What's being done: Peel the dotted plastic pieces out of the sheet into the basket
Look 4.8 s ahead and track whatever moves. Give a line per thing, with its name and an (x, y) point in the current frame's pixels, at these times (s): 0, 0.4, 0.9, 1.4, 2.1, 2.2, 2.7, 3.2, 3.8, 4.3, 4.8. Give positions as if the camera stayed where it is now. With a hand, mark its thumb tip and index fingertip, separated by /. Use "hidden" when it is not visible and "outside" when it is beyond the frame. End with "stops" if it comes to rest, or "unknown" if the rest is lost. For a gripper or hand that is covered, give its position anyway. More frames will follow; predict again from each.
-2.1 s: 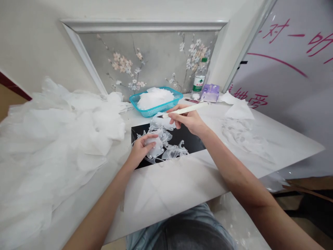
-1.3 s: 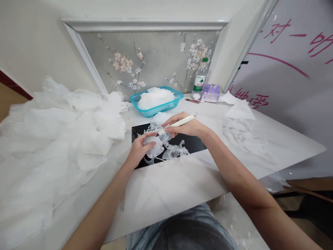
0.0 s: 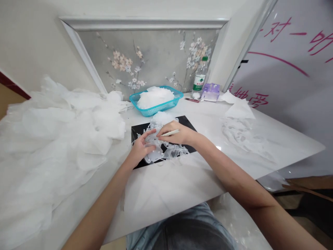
craft knife with pale wrapped handle: (169, 133) (174, 126) (190, 114) (162, 134) (169, 126) (168, 127) (168, 130) (201, 109) (162, 143) (187, 109) (181, 115)
stringy translucent plastic sheet: (166, 149) (167, 149) (160, 146) (160, 148) (161, 148) (161, 148) (162, 147) (166, 142) (152, 153) (167, 147) (167, 147)
dotted translucent plastic piece: (153, 144) (154, 143) (180, 120) (183, 121) stops
left hand: (157, 147)/(156, 130) (158, 145)/(155, 127) (143, 134)/(139, 125) (149, 134)/(147, 131) (151, 135)/(144, 128) (151, 136)/(145, 129) (149, 138)/(144, 132) (155, 148)/(155, 150) (149, 132)/(153, 139) (158, 143)/(148, 132) (161, 144)/(159, 133)
right hand: (160, 138)/(159, 141) (162, 120)/(163, 124) (184, 115)/(187, 114) (154, 137)/(159, 133) (158, 127)/(164, 126) (156, 130)/(159, 126) (162, 124)/(161, 128) (196, 102)/(191, 105) (150, 139)/(146, 138) (172, 104)/(164, 109) (162, 126)/(164, 127)

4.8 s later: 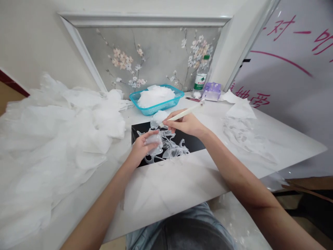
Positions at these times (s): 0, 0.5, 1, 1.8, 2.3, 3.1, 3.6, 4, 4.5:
craft knife with pale wrapped handle: (182, 115) (175, 122) (170, 129) (172, 127) (172, 135) (179, 117) (179, 122) (187, 133) (188, 134)
dotted translucent plastic piece: (153, 143) (154, 143) (154, 143) (155, 143) (154, 141) (156, 134) (157, 135) stops
left hand: (161, 143)/(159, 132) (161, 142)/(158, 132) (161, 142)/(157, 129) (164, 146)/(156, 123) (160, 141)/(147, 121) (146, 131)/(148, 130) (148, 132)/(149, 134) (153, 134)/(154, 136) (152, 136)/(152, 134)
right hand: (163, 125)/(164, 126) (161, 130)/(163, 133) (162, 132)/(164, 136) (166, 121)/(171, 122) (156, 130)/(160, 131) (163, 125)/(165, 127) (164, 126)/(164, 128) (168, 132)/(167, 131) (166, 131)/(166, 132)

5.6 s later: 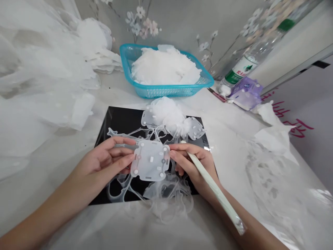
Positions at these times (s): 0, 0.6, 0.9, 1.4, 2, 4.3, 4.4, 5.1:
craft knife with pale wrapped handle: (213, 187) (216, 145) (213, 142) (172, 190) (205, 203) (211, 204) (201, 205) (210, 205)
stringy translucent plastic sheet: (159, 186) (153, 166) (152, 168) (152, 171) (157, 187) (149, 155) (146, 153) (154, 158)
dotted translucent plastic piece: (151, 160) (191, 131) stops
dotted translucent plastic piece: hidden (129, 154) (129, 156) (137, 173) (145, 155) (160, 191) (151, 199) (159, 190)
left hand: (138, 156)/(137, 146) (127, 153)/(122, 138) (124, 152)/(124, 143) (126, 158)/(139, 155) (133, 160)/(132, 163) unknown
right hand: (169, 153)/(166, 150) (202, 131)/(208, 123) (200, 134)/(208, 126) (164, 172)/(154, 174) (170, 160)/(171, 166) (172, 173)/(179, 169) (164, 182)/(170, 174) (172, 165)/(173, 165)

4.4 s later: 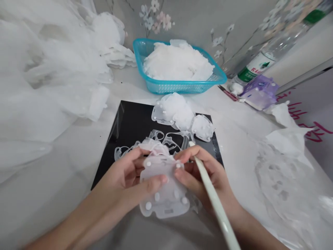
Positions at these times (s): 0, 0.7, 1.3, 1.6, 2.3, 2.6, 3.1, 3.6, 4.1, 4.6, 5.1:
craft knife with pale wrapped handle: (213, 194) (221, 196) (219, 203) (242, 178) (233, 208) (227, 210) (213, 215) (226, 209) (225, 196) (213, 199) (216, 196)
stringy translucent plastic sheet: (159, 144) (165, 150) (165, 148) (173, 156) (170, 151) (170, 151) (168, 151) (173, 156) (172, 153) (169, 149) (173, 154)
dotted translucent plastic piece: (164, 186) (170, 180) (161, 177) (155, 170) (148, 167) (147, 167) (150, 170) (159, 189) (152, 173) (152, 178) (153, 181)
left hand: (168, 170)/(164, 158) (165, 179)/(159, 163) (174, 187)/(168, 187) (166, 172)/(166, 162) (159, 164)/(159, 156) (158, 167)/(159, 156) (158, 172)/(168, 162) (162, 190)/(176, 178) (163, 169)/(158, 155) (164, 172)/(160, 157) (165, 176)/(164, 168)
right hand: (176, 172)/(182, 165) (183, 157)/(183, 158) (178, 166)/(171, 158) (224, 143)/(202, 131) (185, 177)/(185, 175) (182, 175)/(180, 179) (178, 182)/(170, 185) (187, 163)/(184, 169) (183, 169)/(195, 163) (177, 170)/(196, 174) (187, 163)/(206, 171)

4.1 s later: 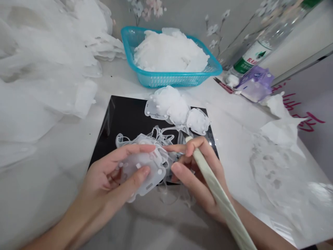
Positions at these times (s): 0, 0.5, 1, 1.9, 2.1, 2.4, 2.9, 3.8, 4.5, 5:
craft knife with pale wrapped handle: (217, 191) (205, 194) (209, 191) (227, 182) (225, 182) (228, 175) (248, 181) (229, 201) (237, 201) (227, 200)
stringy translucent plastic sheet: (164, 149) (161, 144) (165, 150) (172, 151) (177, 154) (177, 153) (178, 156) (172, 141) stops
dotted translucent plastic piece: (144, 171) (143, 175) (145, 179) (146, 173) (141, 151) (144, 161) (132, 148) (151, 171) (151, 167) (158, 170)
left hand: (155, 166)/(150, 152) (156, 169)/(153, 154) (157, 172)/(157, 165) (153, 176)/(149, 169) (143, 158)/(131, 129) (142, 154)/(146, 138) (131, 143)/(133, 129) (138, 152)/(144, 149) (136, 151)/(143, 147) (138, 144)/(146, 146)
right hand: (175, 165)/(187, 159) (170, 166)/(188, 169) (180, 158)/(199, 165) (198, 143)/(221, 154) (201, 141)/(225, 156) (203, 139)/(227, 156) (215, 131)/(233, 143) (168, 173)/(181, 195) (169, 168)/(182, 194) (176, 166)/(164, 158)

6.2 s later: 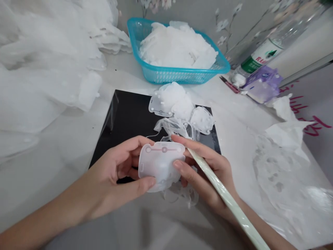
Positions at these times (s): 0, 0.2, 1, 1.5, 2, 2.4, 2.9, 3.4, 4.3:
craft knife with pale wrapped handle: (225, 196) (228, 196) (234, 192) (234, 192) (226, 196) (190, 175) (176, 178) (257, 130) (230, 122)
stringy translucent plastic sheet: (177, 132) (177, 132) (177, 132) (177, 132) (177, 132) (169, 159) (169, 162) hidden hidden
dotted translucent plastic piece: (161, 165) (161, 165) (160, 163) (159, 162) (156, 159) (132, 134) (139, 131) (125, 133) (139, 93)
left hand: (161, 181)/(162, 157) (160, 177)/(160, 156) (146, 169)/(157, 152) (149, 169)/(161, 146) (156, 164)/(156, 150) (129, 127)/(134, 134) (138, 139)/(140, 131) (119, 136)/(127, 126) (141, 102)/(143, 92)
right hand: (177, 165)/(170, 139) (178, 165)/(171, 138) (183, 158)/(172, 141) (184, 159)/(174, 138) (178, 160)/(172, 138) (163, 166)/(173, 133) (174, 163)/(167, 156) (279, 123)/(273, 115) (248, 128)/(244, 126)

